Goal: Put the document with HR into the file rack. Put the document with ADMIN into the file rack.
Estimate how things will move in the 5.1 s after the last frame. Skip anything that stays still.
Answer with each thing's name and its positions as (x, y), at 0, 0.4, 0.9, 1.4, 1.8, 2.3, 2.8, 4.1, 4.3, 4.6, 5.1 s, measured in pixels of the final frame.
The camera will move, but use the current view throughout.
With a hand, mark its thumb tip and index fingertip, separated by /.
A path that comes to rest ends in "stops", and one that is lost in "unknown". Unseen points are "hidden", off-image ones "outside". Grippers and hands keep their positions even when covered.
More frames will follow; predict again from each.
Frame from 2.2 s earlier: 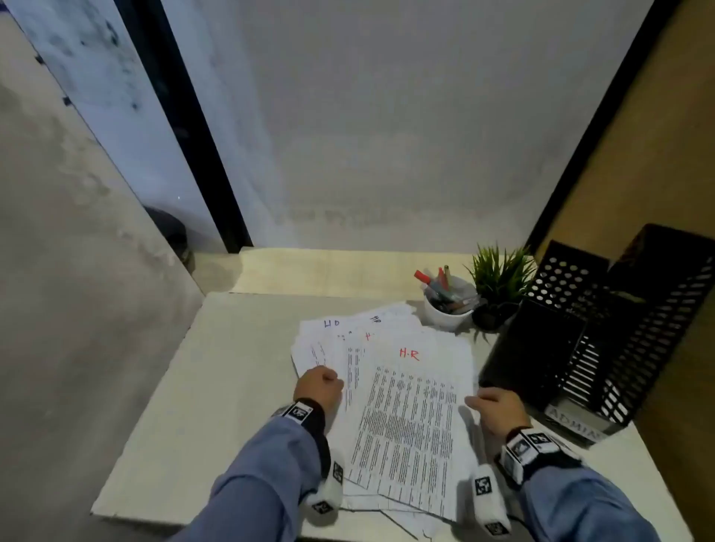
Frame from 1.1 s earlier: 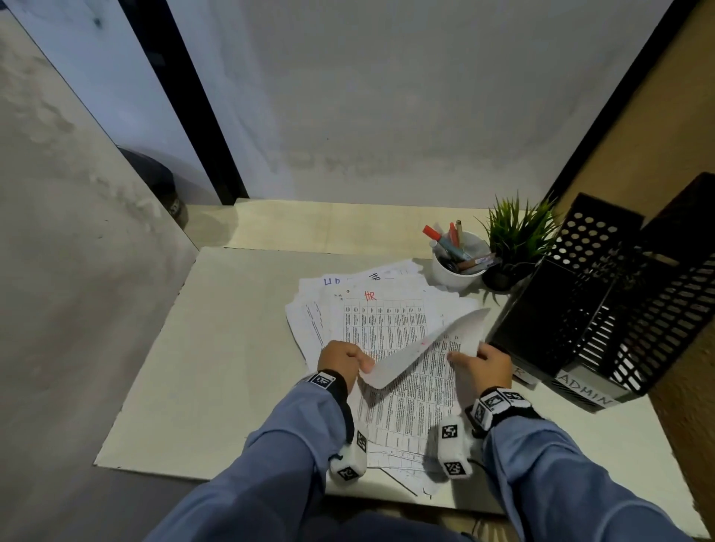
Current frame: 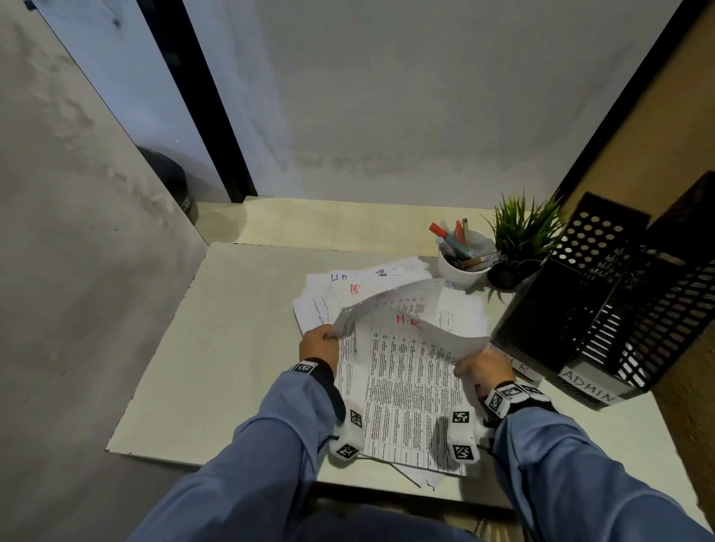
printed sheets marked H.R in red: (408, 386) (417, 384) (429, 304) (502, 276) (581, 266) (560, 295) (549, 301) stops
printed sheets marked ADMIN: hidden (422, 399) (422, 399) (422, 399) (422, 399) (422, 399) (422, 399) (410, 366) (409, 372) (407, 379) (403, 387)
left hand: (329, 344)/(346, 340) (363, 363)/(373, 357) (388, 296)/(387, 284) (459, 271)/(441, 291) (576, 245)/(571, 257) (577, 252)/(573, 235) (468, 235)/(467, 235) (362, 342)/(355, 338) (338, 338)/(343, 334) (355, 349)/(354, 347) (344, 332)/(345, 331)
right hand: (457, 376)/(456, 366) (458, 359)/(458, 353) (476, 297)/(478, 280) (530, 323)/(527, 320) (543, 368)/(533, 355) (542, 370)/(532, 354) (537, 357)/(526, 352) (470, 348)/(465, 345) (475, 360)/(474, 354) (449, 342)/(454, 337) (448, 369)/(448, 349)

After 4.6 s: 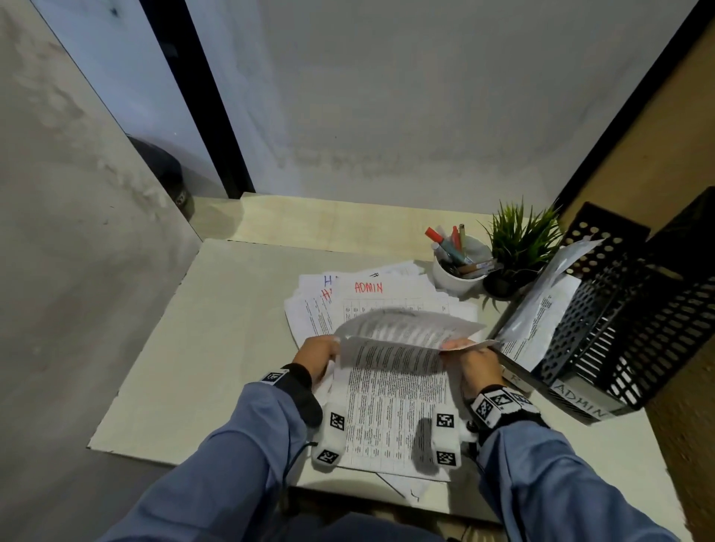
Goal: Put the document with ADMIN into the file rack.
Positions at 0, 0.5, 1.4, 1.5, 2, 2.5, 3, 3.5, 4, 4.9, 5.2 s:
printed sheets marked ADMIN: (397, 386) (393, 393) (402, 392) (400, 387) (404, 389) (405, 402) (410, 333) (430, 308) (682, 270) (665, 293) (660, 307)
printed sheets marked H.R. in blue: hidden hidden hidden hidden (344, 322) (365, 335) (392, 351) stops
left hand: (344, 354)/(342, 352) (334, 336)/(336, 334) (339, 347)/(348, 332) (340, 341)/(349, 335) (354, 364)/(360, 351) (317, 317)/(320, 307) (374, 315)/(374, 297) (400, 302)/(392, 316) (650, 260)/(677, 242) (684, 334)/(658, 305) (695, 319)/(649, 278)
right hand: (440, 350)/(445, 345) (438, 378)/(439, 357) (442, 359)/(440, 350) (441, 354)/(436, 343) (446, 352)/(450, 340) (461, 370)/(454, 369) (457, 308)/(459, 302) (462, 322)/(469, 309) outside (695, 369)/(688, 340) (714, 344)/outside

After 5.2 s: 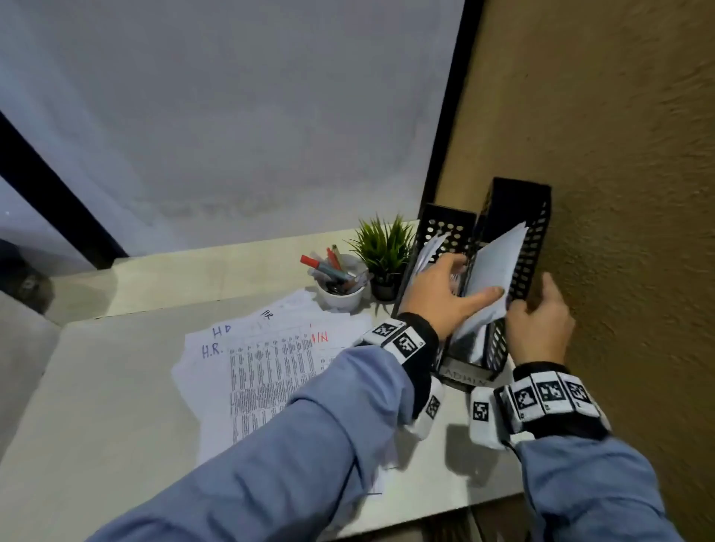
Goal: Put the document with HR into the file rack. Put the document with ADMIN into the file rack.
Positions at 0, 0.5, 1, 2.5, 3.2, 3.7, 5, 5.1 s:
printed sheets marked ADMIN: (492, 279) (501, 297) stops
printed sheets marked H.R. in blue: (263, 397) (263, 397) (229, 414) (268, 421) (276, 354) (346, 248) (407, 277) (407, 277)
left hand: (496, 288)/(465, 261) (250, 401)/(203, 404) (187, 419)/(202, 405) (208, 416)/(215, 411) (251, 374)/(253, 376) (307, 252)/(307, 249) (322, 294)/(323, 292) (276, 337)/(275, 333)
right hand: (524, 300)/(544, 273) (335, 387)/(330, 382) (327, 408)/(324, 405) (332, 366)/(332, 358) (328, 353)/(334, 359) (405, 293)/(434, 290) (381, 299)/(382, 305) (353, 352)/(354, 363)

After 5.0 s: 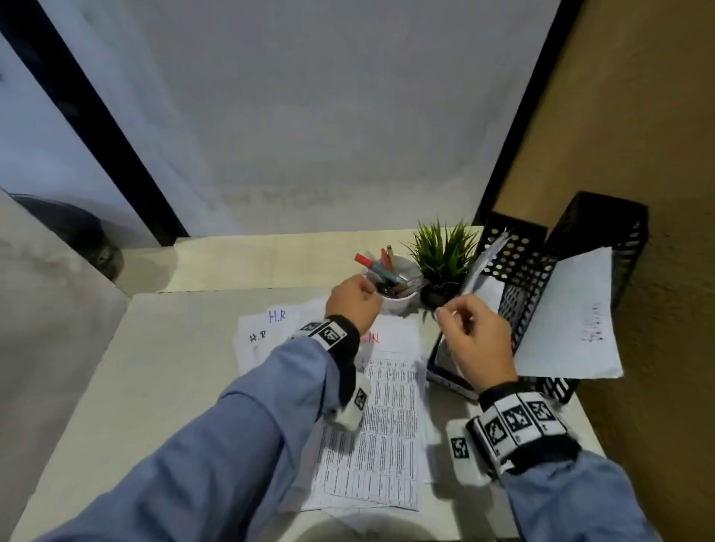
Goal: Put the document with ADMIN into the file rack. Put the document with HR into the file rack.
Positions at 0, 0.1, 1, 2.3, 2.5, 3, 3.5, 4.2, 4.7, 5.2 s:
printed sheets marked ADMIN: (374, 419) (374, 419) (341, 413) (341, 368) (332, 344) (424, 299) (658, 265) (609, 291) (602, 293) (573, 317)
left hand: (376, 295)/(378, 294) (325, 332)/(324, 329) (282, 388)/(265, 400) (302, 353)/(295, 340) (299, 347)/(283, 333) (369, 322)/(364, 345) (537, 310)/(568, 269) (546, 353)/(545, 313) (524, 363)/(544, 318) (445, 369)/(430, 349)
right hand: (441, 309)/(441, 315) (404, 359)/(405, 370) (394, 384)/(402, 387) (385, 334)/(384, 318) (378, 336)/(378, 326) (474, 303)/(469, 288) (587, 344)/(598, 363) (624, 322)/(645, 292) (635, 313)/(636, 302) (548, 286)/(548, 262)

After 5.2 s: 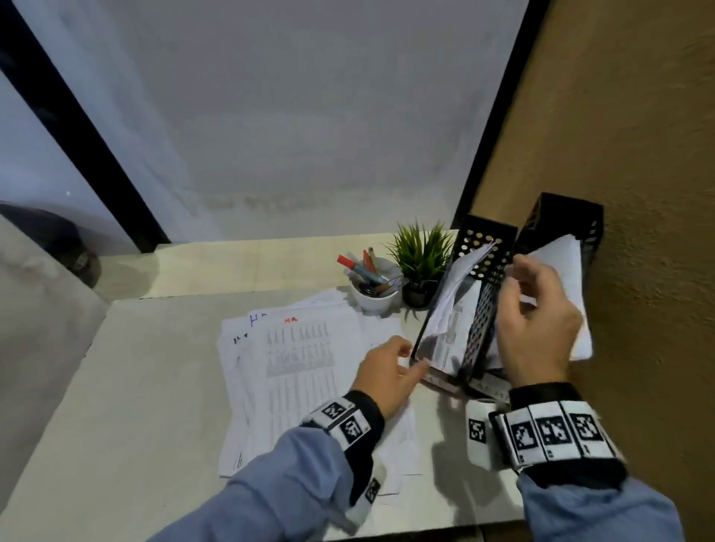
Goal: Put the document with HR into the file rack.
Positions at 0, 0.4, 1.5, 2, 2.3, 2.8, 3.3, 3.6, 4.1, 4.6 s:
printed sheets marked H.R. in blue: (449, 293) (449, 293) (449, 293) (449, 293) (449, 293) (449, 293) (449, 293) (449, 293) (476, 282) hidden
faintly printed sheets marked HR: (304, 374) (304, 374) (310, 431) (305, 417) (321, 416) (308, 366) (303, 348) (328, 274) (441, 272) (462, 286)
printed sheets marked ADMIN: hidden hidden hidden (241, 345) (260, 471) stops
left hand: (425, 361)/(411, 344) (281, 393)/(250, 389) (242, 397)/(244, 388) (235, 398)/(248, 388) (257, 413)/(263, 407) (293, 364)/(289, 355) (286, 366)/(283, 361) (294, 293)/(296, 302) (414, 242)/(412, 246) (449, 294)/(441, 294)
right hand: (514, 277)/(513, 255) (358, 392)/(374, 384) (369, 398)/(365, 389) (366, 400)/(370, 375) (398, 384)/(401, 380) (364, 363)/(357, 348) (354, 359)/(353, 357) (417, 281)/(429, 271) (477, 299)/(470, 296) (452, 310)/(452, 305)

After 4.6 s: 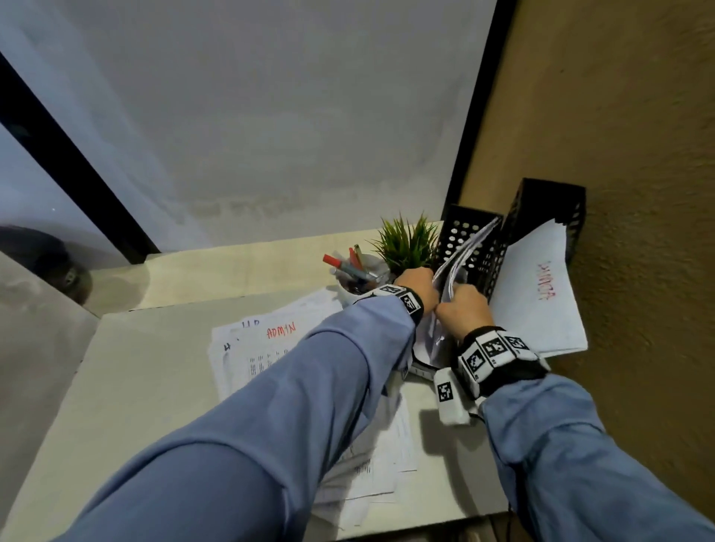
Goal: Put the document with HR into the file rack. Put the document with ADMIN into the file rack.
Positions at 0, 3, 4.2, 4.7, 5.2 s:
faintly printed sheets marked HR: (447, 279) (427, 292) hidden hidden hidden
printed sheets marked ADMIN: (285, 358) (306, 392) (396, 256) (573, 227) (573, 255)
left hand: (436, 288)/(429, 288) (232, 358)/(253, 359) (346, 264)/(329, 295) (500, 271)/(511, 247) (508, 310)/(512, 286)
right hand: (440, 304)/(441, 298) (352, 364)/(356, 347) (492, 268)/(494, 255) (542, 309)/(549, 302) (557, 290)/(561, 278)

